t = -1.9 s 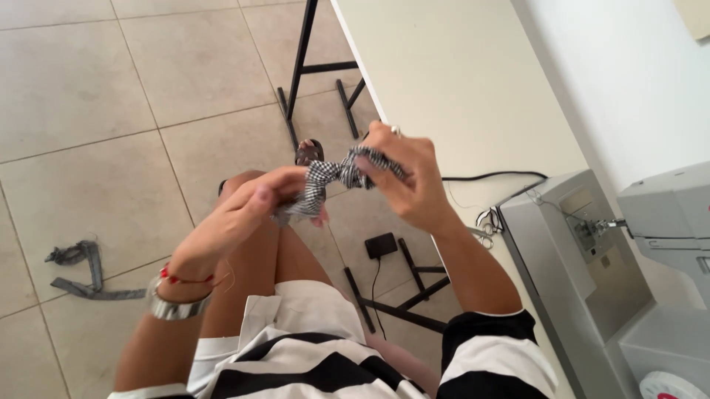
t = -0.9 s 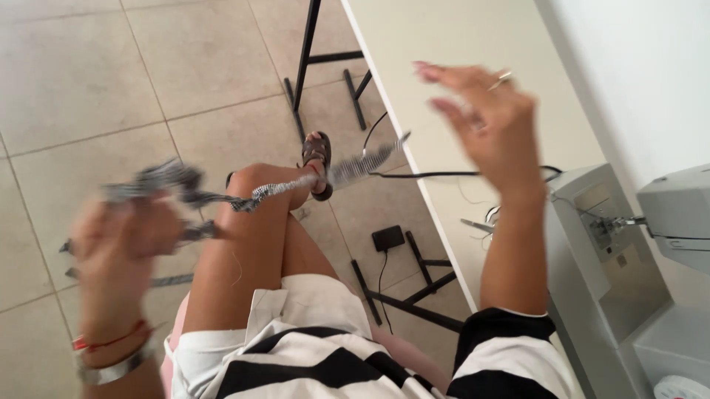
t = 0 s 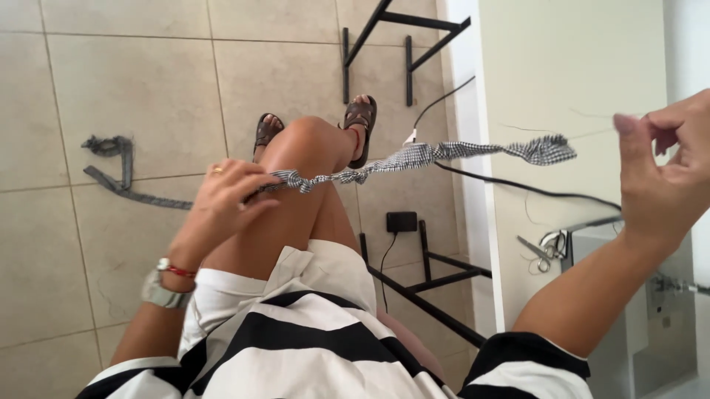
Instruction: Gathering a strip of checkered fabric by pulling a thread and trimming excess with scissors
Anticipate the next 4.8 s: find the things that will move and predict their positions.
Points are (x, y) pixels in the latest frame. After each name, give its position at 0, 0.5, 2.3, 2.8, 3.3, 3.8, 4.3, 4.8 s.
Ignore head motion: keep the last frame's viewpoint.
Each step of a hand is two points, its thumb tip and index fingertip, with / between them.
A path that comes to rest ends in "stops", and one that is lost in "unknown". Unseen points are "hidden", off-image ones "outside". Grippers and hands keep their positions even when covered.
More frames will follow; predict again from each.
black-and-white checkered fabric strip with gathering thread: (355, 175) (356, 169) (454, 187) (480, 189) (497, 200) (556, 207) (487, 195) (421, 213)
left hand: (277, 202)/(277, 179) (242, 180)/(241, 178) (391, 193)/(377, 202) (379, 207)/(376, 200) (428, 203)/(418, 204) (495, 190)/(528, 201) (645, 194)/(670, 163) (524, 187)/(529, 200)
right hand: (622, 109)/(643, 140) (695, 110)/(670, 140) unknown

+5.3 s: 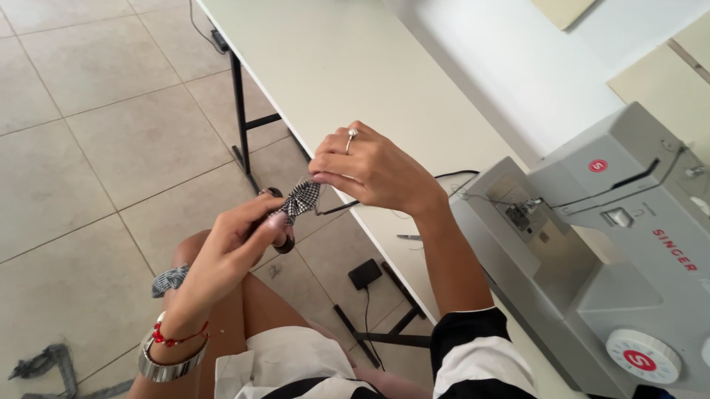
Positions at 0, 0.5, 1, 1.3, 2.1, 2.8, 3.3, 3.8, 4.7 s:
black-and-white checkered fabric strip with gathering thread: (291, 207) (279, 232) (266, 254) (268, 236) (282, 226) (270, 230) (266, 264) (268, 280) (297, 240)
left hand: (283, 221)/(301, 220) (273, 238)/(281, 236) (258, 252)/(277, 250) (245, 266)/(256, 281) (197, 301)/(215, 315) (124, 355)/(141, 368) outside outside outside/(134, 387)
right hand: (310, 174)/(318, 175) (328, 163)/(336, 166) (368, 126)/(382, 137) (399, 109)/(410, 119) (432, 90)/(445, 97) (419, 87)/(427, 93) unknown

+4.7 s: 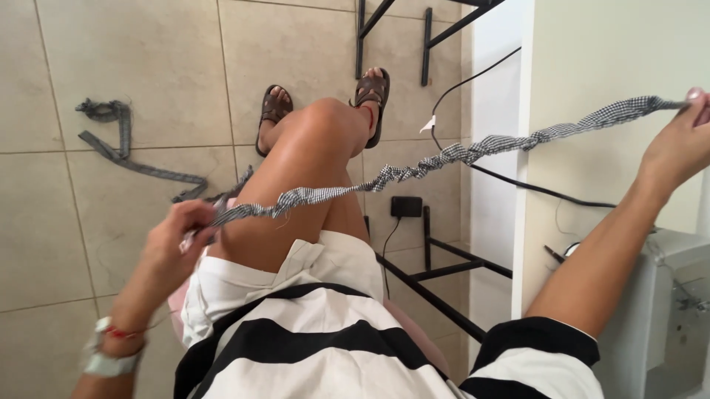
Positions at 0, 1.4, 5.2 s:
black-and-white checkered fabric strip with gathering thread: (422, 168) (431, 166) (503, 206)
left hand: (210, 231)/(208, 211) (244, 232)/(235, 220) (439, 216)/(470, 203)
right hand: (701, 90)/(694, 95) (676, 87)/(662, 96) unknown

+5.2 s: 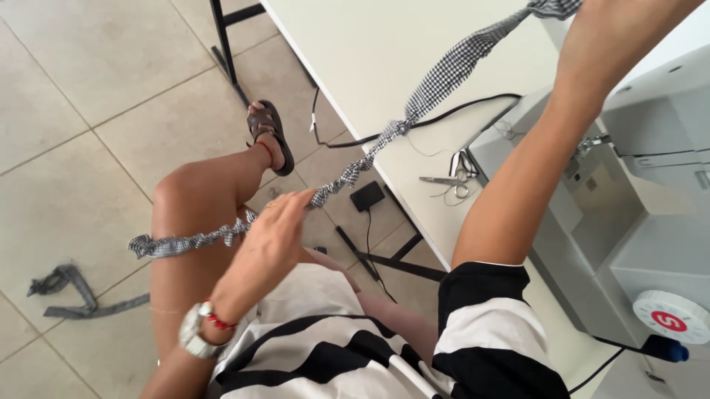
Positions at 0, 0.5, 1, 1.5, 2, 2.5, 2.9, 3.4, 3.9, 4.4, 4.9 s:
black-and-white checkered fabric strip with gathering thread: (349, 175) (341, 185) (361, 173) (332, 174) (369, 174) (390, 159) (380, 154) (292, 213) (349, 177) (321, 204) (311, 201)
left hand: (302, 218)/(317, 192) (257, 236)/(262, 241) (347, 191)/(350, 171) (296, 214)/(293, 207) (357, 185)/(355, 190) (410, 171)/(400, 130) (378, 147)/(379, 146) (466, 75)/(456, 64) (351, 141)/(374, 144) (325, 184)/(333, 193) (292, 211)/(296, 235)

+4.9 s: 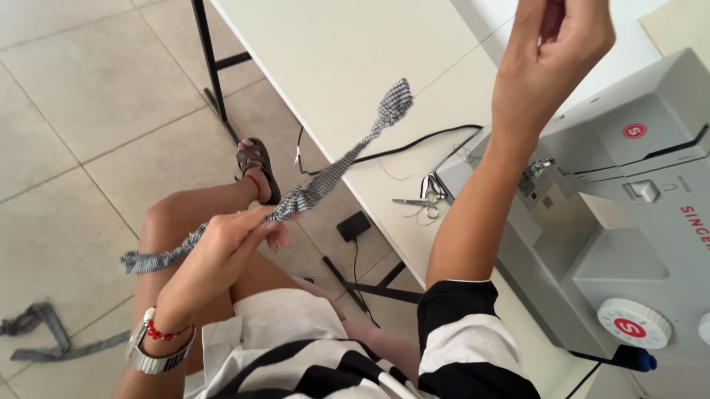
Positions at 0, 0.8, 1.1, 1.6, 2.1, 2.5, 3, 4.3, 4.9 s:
black-and-white checkered fabric strip with gathering thread: (288, 206) (275, 189) (277, 194) (261, 206) (228, 218) (223, 230) (169, 235) (215, 239) (219, 230)
left hand: (272, 221)/(276, 245) (389, 112)/(373, 81) (393, 125)/(381, 92) (383, 157)/(380, 122) (336, 154)/(338, 153) (332, 157)/(334, 163) (263, 175)/(262, 204) (204, 253)/(214, 250) (117, 326)/(110, 359)
right hand: outside/(554, 30) outside/(514, 20) outside/(516, 19) outside/(528, 10) outside/(458, 18) (412, 23)/(460, 65) (400, 34)/(397, 72) (285, 110)/(316, 126) (327, 96)/(349, 110)

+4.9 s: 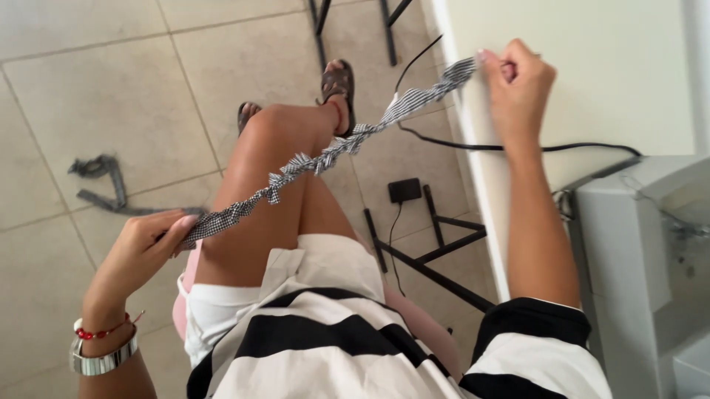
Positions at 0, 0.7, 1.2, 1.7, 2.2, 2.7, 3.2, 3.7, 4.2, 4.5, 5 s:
black-and-white checkered fabric strip with gathering thread: (316, 164) (306, 168) (310, 172) (313, 153) (315, 151) (323, 180) (336, 158) (337, 165) (352, 147) (360, 154) (415, 169)
left hand: (197, 221)/(184, 249) (130, 270)/(138, 292) (113, 287)/(123, 309) (192, 217)/(196, 200) (179, 216)/(178, 205) (148, 308)/(137, 295) (284, 215)/(282, 193) (241, 230)/(236, 234) (334, 175)/(327, 169) (291, 209)/(285, 211) (371, 174)/(367, 165)
right hand: (479, 52)/(500, 80) (494, 43)/(521, 77) (488, 45)/(515, 78) (488, 45)/(512, 78) (486, 46)/(509, 80) (507, 38)/(527, 77) (515, 47)/(524, 78) (524, 62)/(547, 88) (552, 65)/(574, 94) (512, 112)/(525, 134) outside

